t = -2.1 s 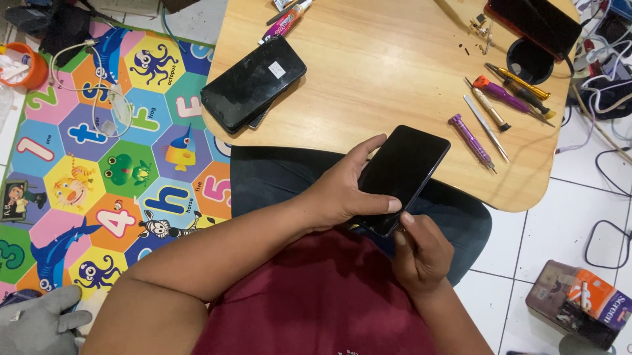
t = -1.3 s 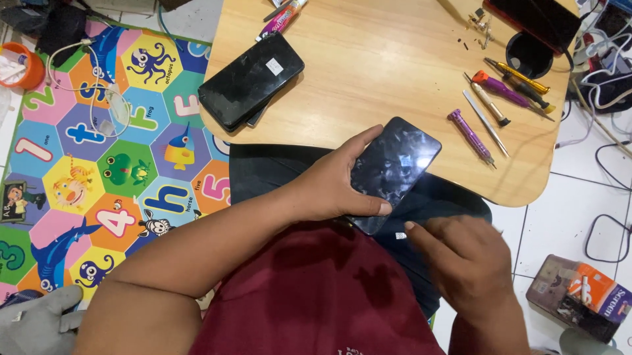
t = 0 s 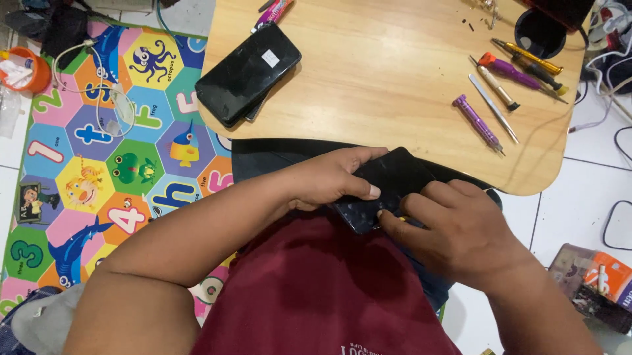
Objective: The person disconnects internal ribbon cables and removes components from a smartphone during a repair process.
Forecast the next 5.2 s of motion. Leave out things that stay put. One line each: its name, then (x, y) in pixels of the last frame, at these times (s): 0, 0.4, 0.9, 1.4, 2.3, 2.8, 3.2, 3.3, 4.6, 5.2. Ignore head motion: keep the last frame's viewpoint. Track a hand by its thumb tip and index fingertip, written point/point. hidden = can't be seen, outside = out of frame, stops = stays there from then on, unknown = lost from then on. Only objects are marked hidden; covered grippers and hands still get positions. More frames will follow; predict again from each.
black smartphone with smudged screen: (385, 189) (383, 177) (383, 166) (383, 159) (397, 183) (429, 155) (430, 159) (429, 161) (424, 168) (403, 144)
yellow-handled pry blade: (403, 219) (407, 211) hidden hidden (486, 170) (495, 211) (487, 221) (487, 224) (492, 213) (457, 204)
left hand: (368, 194)/(390, 158) (367, 179)/(387, 142) (363, 163)/(393, 131) (359, 155)/(390, 122) (374, 163)/(400, 144) (391, 164)/(390, 109) (387, 160)/(393, 112) (384, 160)/(393, 113) (372, 170)/(396, 87) (378, 169)/(370, 126)
right hand: (399, 228)/(383, 215) (404, 215)/(388, 201) outside unknown

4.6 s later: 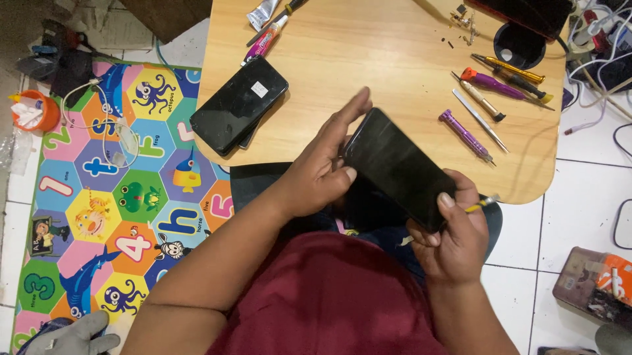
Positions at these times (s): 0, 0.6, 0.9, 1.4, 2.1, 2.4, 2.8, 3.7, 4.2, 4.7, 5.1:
black smartphone with smudged screen: (403, 170) (380, 149) (385, 155) (389, 159) (384, 157) (385, 156) (389, 159) (380, 155) (378, 157) (372, 152) (379, 153)
yellow-handled pry blade: (473, 208) (441, 202) (397, 205) (386, 194) (391, 198) (392, 197) (391, 201) (376, 198) (375, 199) (379, 197) (380, 198)
left hand: (353, 176)/(368, 97) (360, 174)/(348, 134) (365, 175)/(348, 151) (366, 181)/(354, 158) (365, 185)/(357, 164) (366, 184)/(358, 164) (368, 185)/(356, 167) (365, 191)/(350, 160) (369, 191)/(365, 160) stops
right hand: (446, 196)/(451, 170) (440, 213)/(433, 178) (399, 218)/(399, 195) (398, 215)/(390, 190) (407, 223)/(398, 196) (402, 218)/(395, 195) (397, 218)/(394, 195) (372, 210)/(374, 192) (370, 206)/(374, 192) (386, 212)/(382, 193) (380, 208)/(381, 192)

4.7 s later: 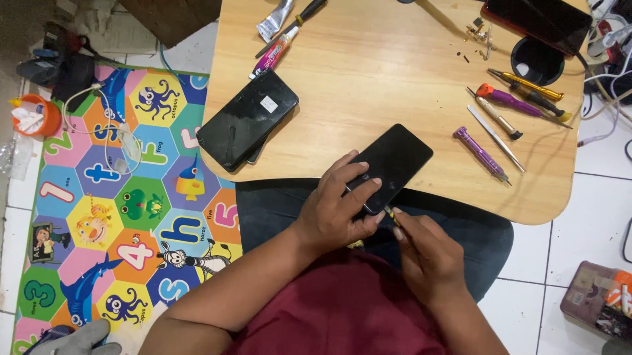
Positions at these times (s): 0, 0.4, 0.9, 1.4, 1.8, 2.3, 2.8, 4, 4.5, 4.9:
black smartphone with smudged screen: (385, 170) (393, 171) (392, 169) (388, 168) (387, 171) (394, 177) (392, 180) (395, 184) stops
yellow-handled pry blade: (392, 215) (392, 215) (384, 214) (376, 213) (370, 212) (369, 215) (378, 220) (390, 215) (392, 218) (392, 210)
left hand: (381, 210)/(377, 181) (384, 208)/(377, 178) (386, 213)/(381, 179) (383, 214)/(378, 177) (367, 203)/(362, 179) (369, 208)/(368, 176) (371, 219)/(377, 178) (373, 222)/(380, 182) (374, 224)/(376, 198) (375, 213)/(371, 172)
right hand: (399, 231)/(395, 212) (392, 225)/(394, 210) (385, 219)/(387, 204) (379, 216)/(384, 202) (364, 216)/(364, 206) (367, 218)/(366, 208) (383, 227)/(380, 211) (419, 220)/(390, 202) (417, 222)/(398, 205) (413, 220)/(397, 198)

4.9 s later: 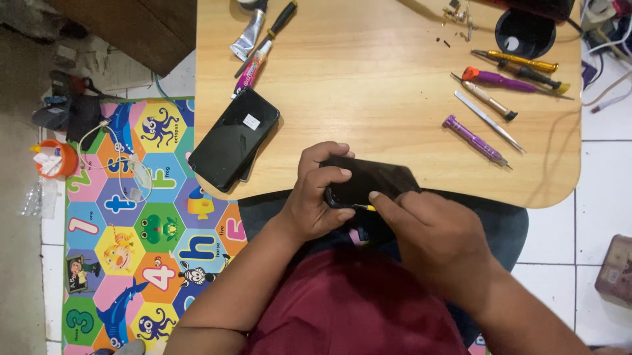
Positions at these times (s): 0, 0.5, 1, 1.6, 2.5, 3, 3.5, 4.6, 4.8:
black smartphone with smudged screen: (371, 185) (351, 255) (364, 269) (340, 265) (333, 252) (338, 253) (341, 257) (343, 258) (346, 247)
yellow-handled pry blade: (372, 208) (374, 218) (418, 250) (399, 256) (387, 235) (390, 235) (392, 236) (392, 238) (392, 229)
left hand: (355, 213)/(346, 173) (346, 218)/(380, 176) (378, 262)/(409, 211) (357, 252)/(394, 228) (350, 242)/(380, 211) (357, 244)/(383, 209) (367, 252)/(375, 195) (370, 254)/(369, 195) (372, 245)/(367, 184)
right hand: (396, 214)/(375, 196) (389, 236)/(373, 211) (443, 264)/(422, 244) (418, 265)/(404, 252) (407, 247)/(393, 232) (409, 245)/(394, 232) (420, 251)/(398, 228) (417, 252)/(400, 229) (418, 241)/(401, 220)

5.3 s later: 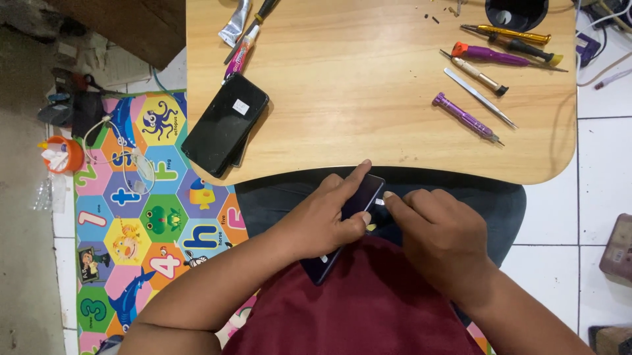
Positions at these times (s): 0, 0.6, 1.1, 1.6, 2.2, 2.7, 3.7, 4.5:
black smartphone with smudged screen: (342, 229) (348, 227) (348, 214) (349, 220) (351, 228) (350, 218) (360, 235) (365, 190)
left hand: (363, 219)/(365, 163) (366, 216)/(360, 160) (366, 215)/(352, 151) (366, 215)/(351, 152) (368, 220)/(359, 156) (367, 217)/(353, 151) (370, 221)/(375, 161) (367, 202)/(345, 134)
right hand: (403, 206)/(390, 197) (407, 202)/(385, 198) (408, 208)/(389, 195) (409, 201)/(386, 190) (405, 204)/(384, 193) (411, 206)/(394, 198) (395, 199)/(385, 191) (402, 220)/(390, 196)

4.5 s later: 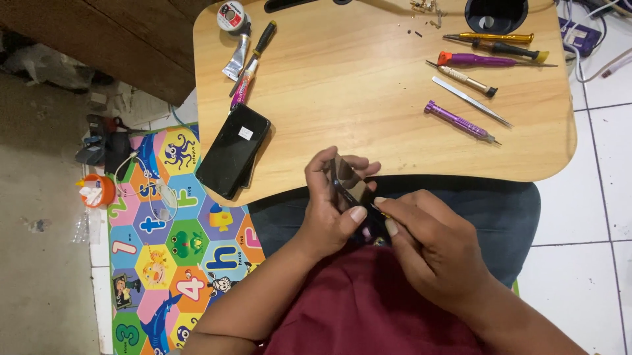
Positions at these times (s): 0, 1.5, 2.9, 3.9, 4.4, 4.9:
black smartphone with smudged screen: (357, 199) (370, 146) (361, 139) (362, 140) (359, 141) (359, 145)
yellow-handled pry blade: (385, 214) (381, 173) (352, 171) (352, 173) (349, 175) (343, 178)
left hand: (361, 210)/(335, 148) (337, 189)/(340, 147) (329, 181)/(335, 144) (330, 183)/(336, 146) (328, 176)/(336, 148) (328, 176)/(336, 149)
right hand: (392, 226)/(378, 204) (376, 150)/(377, 150) (364, 166)/(351, 164) (363, 168)/(351, 167) (360, 169)/(350, 172) (351, 169)/(347, 173)

